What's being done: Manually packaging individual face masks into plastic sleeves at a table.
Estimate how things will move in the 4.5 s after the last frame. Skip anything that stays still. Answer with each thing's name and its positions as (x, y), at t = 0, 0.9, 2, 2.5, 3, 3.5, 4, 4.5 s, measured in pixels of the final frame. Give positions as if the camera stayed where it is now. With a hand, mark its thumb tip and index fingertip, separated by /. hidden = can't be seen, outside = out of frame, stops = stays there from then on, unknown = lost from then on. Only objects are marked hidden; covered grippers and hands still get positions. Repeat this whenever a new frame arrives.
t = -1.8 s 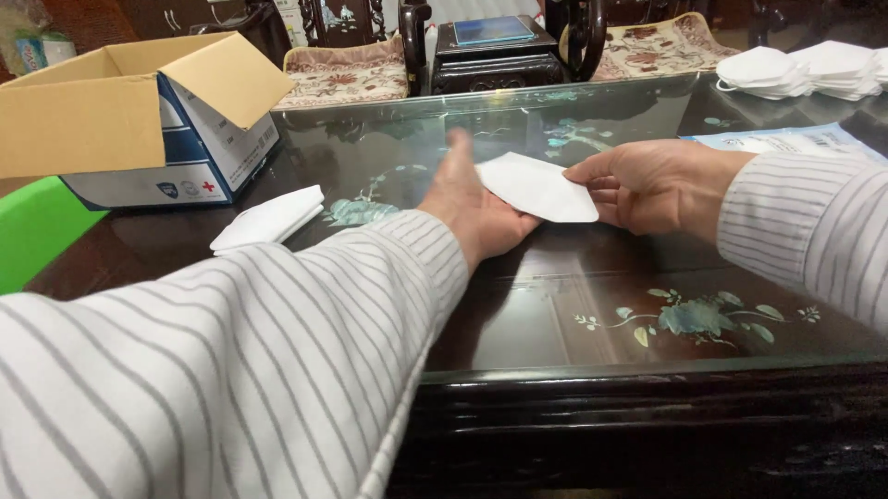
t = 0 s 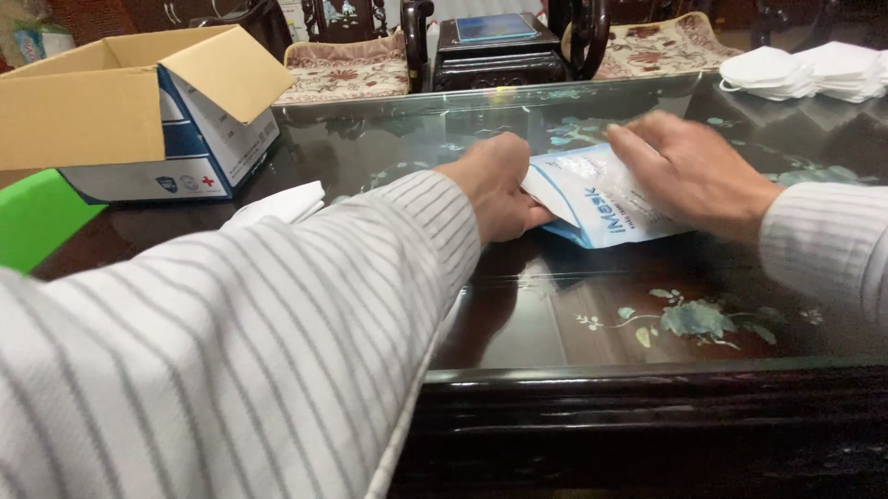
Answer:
blue and white plastic mask sleeve: (608, 197) (607, 191) (601, 194) (747, 174) (778, 174) (776, 171) (778, 172) (785, 149)
white folded face mask: (277, 207) (277, 207) (277, 207) (277, 207) (272, 206) (267, 205) (266, 153) (550, 163)
left hand: (529, 162)/(551, 164) (560, 245)/(574, 242) (490, 170)/(506, 181) (474, 193)/(476, 186) (341, 180)/(323, 177) (278, 236)/(226, 222) (276, 171)/(265, 177) (526, 174)/(515, 176)
right hand: (606, 128)/(620, 137) (620, 163)/(616, 139) (600, 184)/(595, 156) (747, 166)/(761, 178) (784, 163)/(788, 171) (782, 166)/(785, 148) (780, 163)/(788, 146) (777, 95)/(793, 94)

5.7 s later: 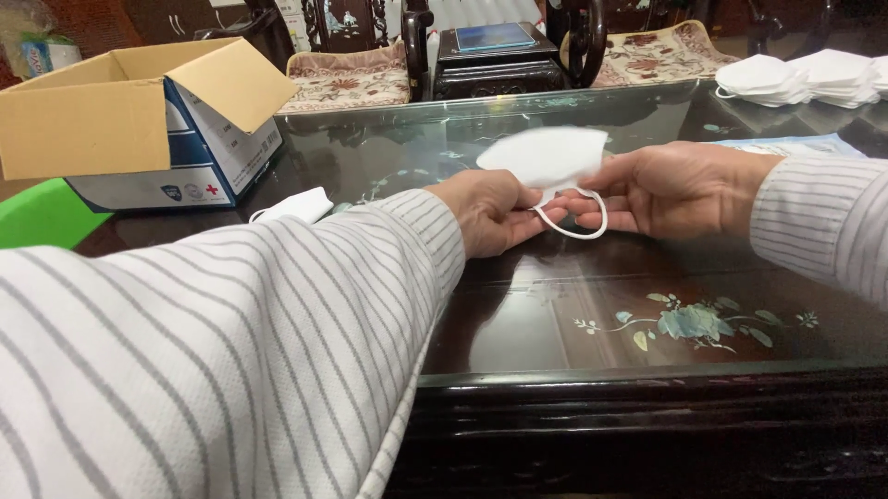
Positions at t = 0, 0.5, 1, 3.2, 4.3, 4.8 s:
blue and white plastic mask sleeve: (791, 147) (791, 147) (746, 162) (616, 199) (613, 204) (670, 184)
white folded face mask: (545, 157) (554, 190) (553, 192) hidden hidden hidden
left hand: (539, 200)/(548, 196) (518, 140)/(536, 158) (533, 186)/(541, 185) (515, 226)/(579, 222) (519, 242)/(534, 231) (472, 197)/(485, 187)
right hand: (582, 184)/(567, 189) (577, 185)/(585, 177) (714, 171)/(762, 149) (629, 167)/(633, 141) (610, 179)/(628, 207) (678, 172)/(692, 201)

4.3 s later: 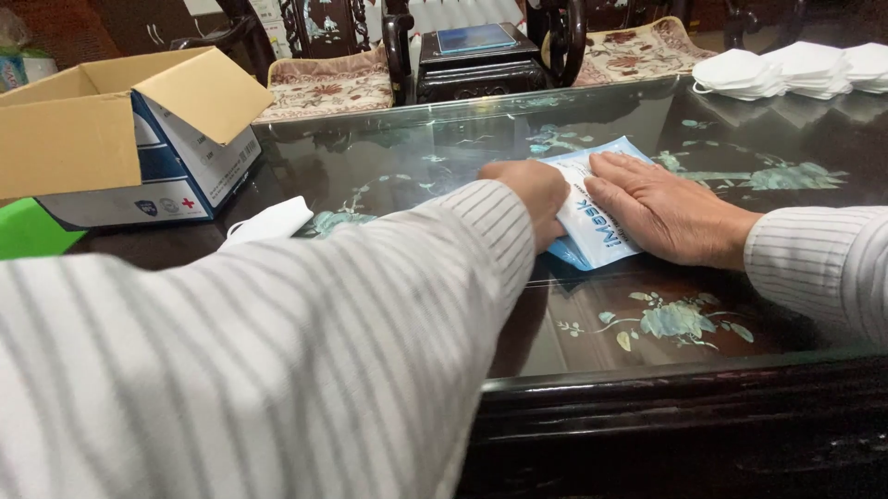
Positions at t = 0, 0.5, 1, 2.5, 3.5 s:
blue and white plastic mask sleeve: (590, 205) (647, 183) (736, 172) (749, 140) (749, 140)
white folded face mask: (271, 223) (271, 223) (271, 223) (525, 164) (532, 182)
left hand: (502, 245)/(517, 233) (451, 202)/(464, 191) (410, 184)/(402, 179) (500, 158)/(502, 183) (502, 190)/(511, 172)
right hand: (587, 180)/(607, 207) (655, 170)/(671, 198) (741, 156)/(764, 186) (542, 175)/(536, 187) (559, 155)/(540, 185)

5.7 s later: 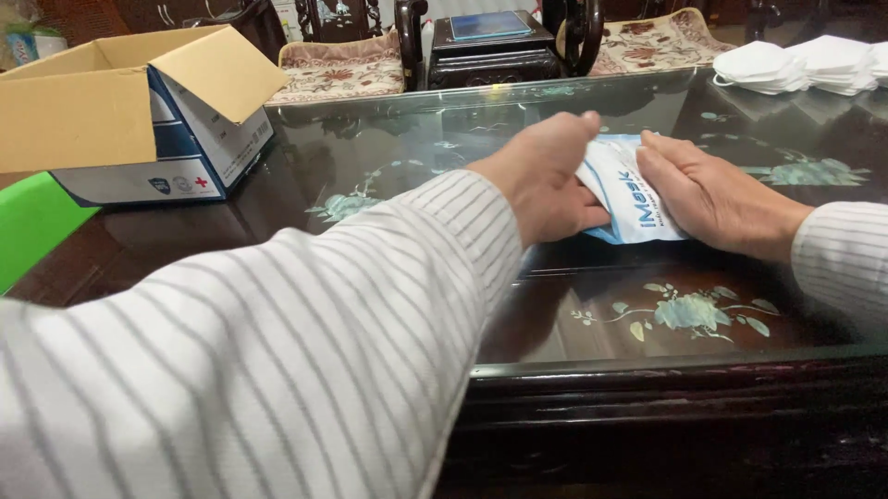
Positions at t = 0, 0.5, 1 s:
left hand: (597, 123)/(619, 142) (566, 238)/(584, 235) (602, 227)/(599, 219)
right hand: (637, 149)/(637, 188) (651, 155)/(646, 132) (649, 156)/(633, 145)

